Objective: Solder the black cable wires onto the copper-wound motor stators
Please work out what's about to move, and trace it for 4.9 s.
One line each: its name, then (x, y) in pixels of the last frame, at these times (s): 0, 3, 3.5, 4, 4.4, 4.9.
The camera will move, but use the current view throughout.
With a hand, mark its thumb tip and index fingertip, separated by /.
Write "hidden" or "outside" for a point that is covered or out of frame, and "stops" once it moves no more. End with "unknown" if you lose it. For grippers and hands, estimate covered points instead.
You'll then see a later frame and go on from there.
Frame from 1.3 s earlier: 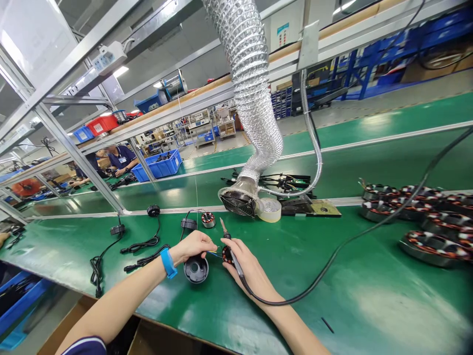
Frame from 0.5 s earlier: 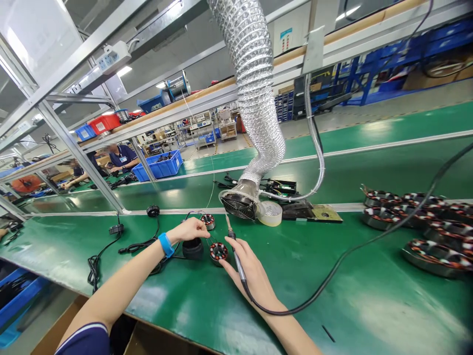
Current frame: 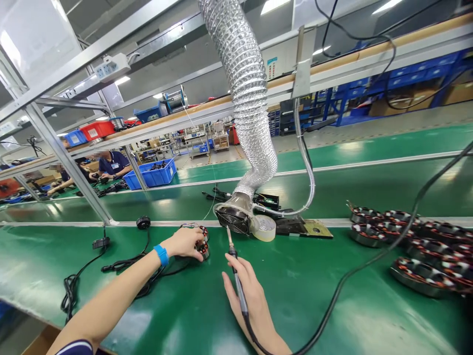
soldering iron: (238, 281) hidden hidden (235, 270) (237, 274) (319, 284)
copper-wound motor stator: (201, 248) (135, 200) stops
black motor cap with cable: (180, 254) hidden (120, 209) stops
black motor cap with cable: (101, 244) (101, 244) (101, 244) (96, 242) (107, 239) (166, 254)
black motor cap with cable: (143, 223) (143, 223) (143, 223) (143, 223) (122, 229) (178, 260)
left hand: (204, 260)/(202, 247) (158, 207)/(152, 209) (123, 255)/(123, 256) (118, 246)/(101, 237) (122, 242)/(115, 229) (160, 272)/(173, 248)

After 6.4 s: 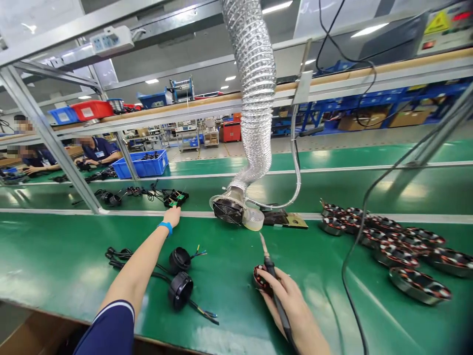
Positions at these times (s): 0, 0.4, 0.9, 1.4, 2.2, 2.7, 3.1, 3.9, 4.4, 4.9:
soldering iron: (276, 291) (285, 288) (269, 293) (261, 303) (286, 321) (274, 295) (266, 280) (280, 304) stops
copper-wound motor stator: (264, 279) (262, 278) (252, 277) (246, 285) hidden hidden (258, 294) (259, 301) stops
thin solder wire: hidden (193, 189) (194, 195) (195, 206) (195, 212) hidden hidden (208, 215) (196, 212) (212, 202)
left hand: (180, 213)/(181, 210) (194, 211)/(198, 216) unknown
right hand: (266, 290)/(258, 272) (265, 287)/(270, 268) (249, 286)/(254, 267) (244, 303)/(245, 283) (284, 314)/(272, 290) unknown

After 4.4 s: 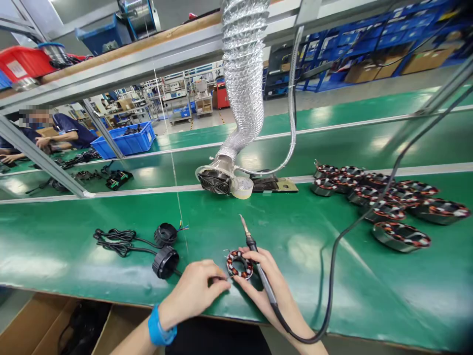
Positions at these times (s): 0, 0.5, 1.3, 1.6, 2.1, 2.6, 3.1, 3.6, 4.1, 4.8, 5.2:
soldering iron: (259, 268) (262, 268) (223, 228) (216, 228) (220, 227) (220, 228) (211, 230) (221, 235) (252, 252) (250, 260) (255, 259)
black motor cap with cable: (166, 235) (166, 235) hidden hidden (186, 244) (185, 250) (187, 252) (185, 254) (191, 257) stops
copper-wound motor stator: (239, 264) (241, 266) (214, 241) (213, 233) (216, 233) (215, 234) (209, 237) (218, 237) (220, 241) stops
thin solder wire: (177, 187) (191, 175) (208, 187) (206, 183) (208, 184) (206, 183) (204, 182) (198, 178) (193, 178) stops
left hand: (229, 275)/(228, 284) (190, 246)/(192, 266) (196, 222)/(198, 231) (201, 230)/(202, 229) (200, 224)/(202, 228) (198, 222)/(199, 225) (203, 230)/(199, 229) (205, 228)/(202, 232) stops
right hand: (240, 273)/(243, 257) (239, 271)/(245, 258) (210, 228)/(208, 216) (206, 224)/(203, 216) (206, 224)/(208, 216) (203, 225)/(207, 218) (198, 227)/(199, 218) (211, 228)/(210, 221) (238, 239)/(233, 231) (235, 246)/(226, 246) (240, 245)/(231, 244)

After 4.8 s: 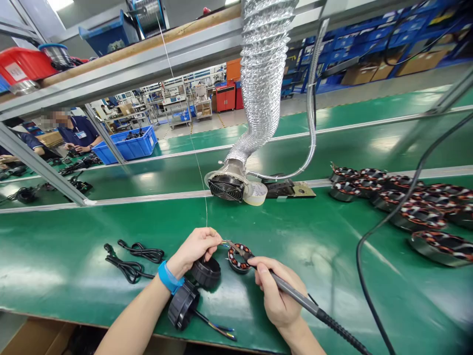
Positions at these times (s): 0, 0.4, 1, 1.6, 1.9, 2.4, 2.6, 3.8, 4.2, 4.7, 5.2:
soldering iron: (281, 283) (286, 281) (280, 282) (239, 253) (240, 256) (240, 253) (241, 256) (278, 295) (283, 291) (284, 287) (246, 259)
right hand: (260, 265)/(249, 265) (266, 263)/(254, 262) (262, 264)/(251, 260) (231, 245)/(223, 230) (232, 248)/(226, 234) (231, 245)/(223, 232) (232, 248)/(225, 235) (260, 273)/(249, 274) (266, 269)/(254, 270) (267, 268)/(256, 263) (232, 249)/(231, 233)

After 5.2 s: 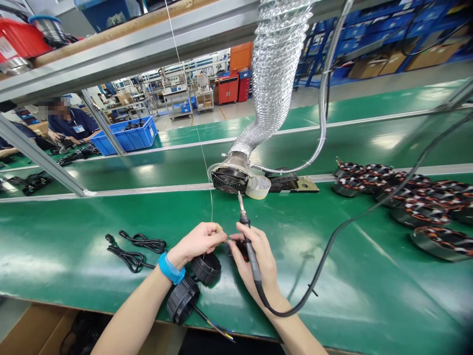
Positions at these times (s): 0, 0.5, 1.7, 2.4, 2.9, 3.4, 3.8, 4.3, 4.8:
soldering iron: (251, 250) (248, 254) (255, 258) (280, 309) (285, 310) (287, 308) (282, 294) (286, 292) (289, 295)
left hand: (232, 234)/(223, 242) (229, 243)/(223, 247) (228, 242)/(222, 246) (228, 243)/(222, 248) (228, 243)/(223, 248) (228, 242)/(223, 249) (230, 242)/(223, 249) (225, 248)/(216, 247) (227, 242)/(217, 247)
right hand: (237, 242)/(236, 225) (237, 245)/(233, 230) (242, 248)/(241, 236) (269, 290)/(255, 289) (273, 288)/(259, 286) (276, 286)/(262, 282) (269, 273)/(259, 265) (274, 271)/(263, 264) (275, 274)/(264, 266)

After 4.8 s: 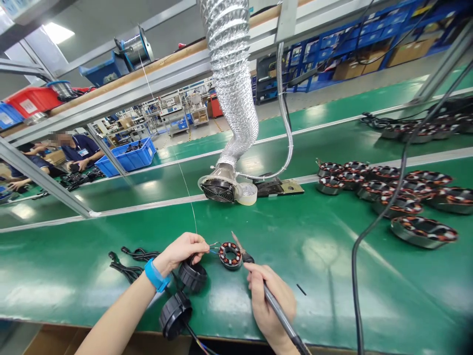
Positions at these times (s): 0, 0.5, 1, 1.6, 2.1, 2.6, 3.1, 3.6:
soldering iron: (266, 291) (267, 292) (266, 292) (263, 290) (264, 290) (279, 299) (471, 255) (443, 248)
black motor cap with cable: (192, 275) (197, 275) (197, 275) (195, 279) (192, 276) (192, 268) (177, 220) (185, 221)
copper-wound motor stator: (231, 255) (231, 255) (230, 255) (227, 255) (227, 254) (222, 253) (191, 204) (196, 204)
copper-wound motor stator: (423, 233) (423, 233) (423, 233) (423, 233) (423, 233) (423, 233) (415, 229) (405, 231)
thin solder wire: (187, 189) (189, 188) (190, 189) (190, 191) (185, 190) (189, 197) (169, 180) (185, 182)
left hand: (215, 248)/(208, 254) (219, 246)/(210, 249) (218, 241)/(214, 252) (217, 241)/(210, 253) (211, 244)/(203, 249) (213, 235)/(208, 242) (178, 196)/(178, 202) (202, 222)/(198, 209)
right hand: (255, 273)/(245, 267) (255, 273)/(245, 268) (254, 274)/(245, 268) (250, 272)/(242, 264) (251, 272)/(242, 266) (268, 278)/(258, 267) (471, 250)/(433, 221) (410, 232)/(412, 216)

